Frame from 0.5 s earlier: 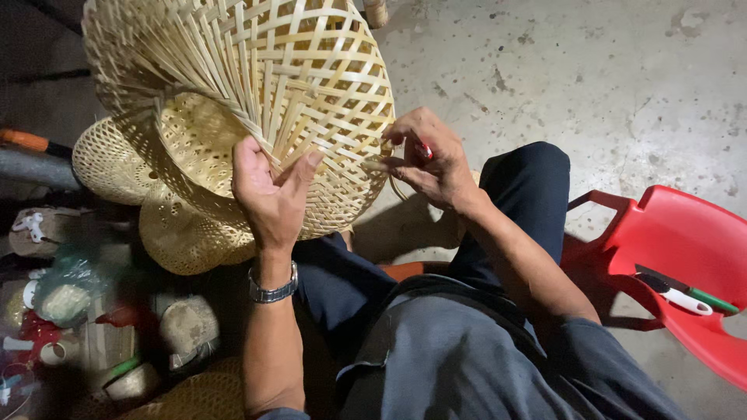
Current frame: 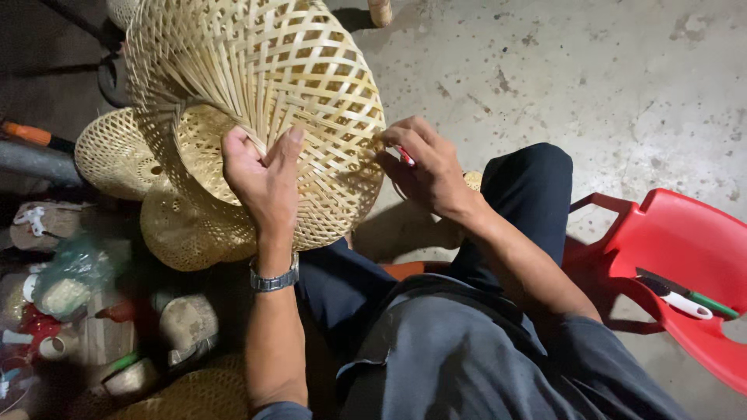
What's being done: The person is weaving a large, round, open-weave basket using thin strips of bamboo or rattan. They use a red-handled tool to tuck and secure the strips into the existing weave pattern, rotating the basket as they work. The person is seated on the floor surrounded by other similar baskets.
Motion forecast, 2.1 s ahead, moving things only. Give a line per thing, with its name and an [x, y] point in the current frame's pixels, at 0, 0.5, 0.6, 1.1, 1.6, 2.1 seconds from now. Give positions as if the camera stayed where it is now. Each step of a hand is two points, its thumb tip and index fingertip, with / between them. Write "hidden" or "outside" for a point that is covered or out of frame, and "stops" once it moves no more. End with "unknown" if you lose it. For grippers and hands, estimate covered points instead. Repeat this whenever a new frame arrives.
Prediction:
large round open-weave bamboo basket: [257, 112] [240, 106] [231, 104] [255, 111] [255, 111] [257, 100]
red-handled tool: [405, 156] [427, 154] [431, 141] [400, 154] [409, 146] [400, 172]
left hand: [295, 129]/[263, 123] [304, 140]/[266, 125] [306, 144]/[265, 127] [308, 151]/[271, 135] [319, 159]/[280, 141] [281, 140]/[242, 119]
right hand: [382, 156]/[384, 139] [393, 153]/[393, 132] [396, 145]/[401, 115] [368, 154]/[365, 129] [372, 144]/[367, 128] [367, 176]/[373, 134]

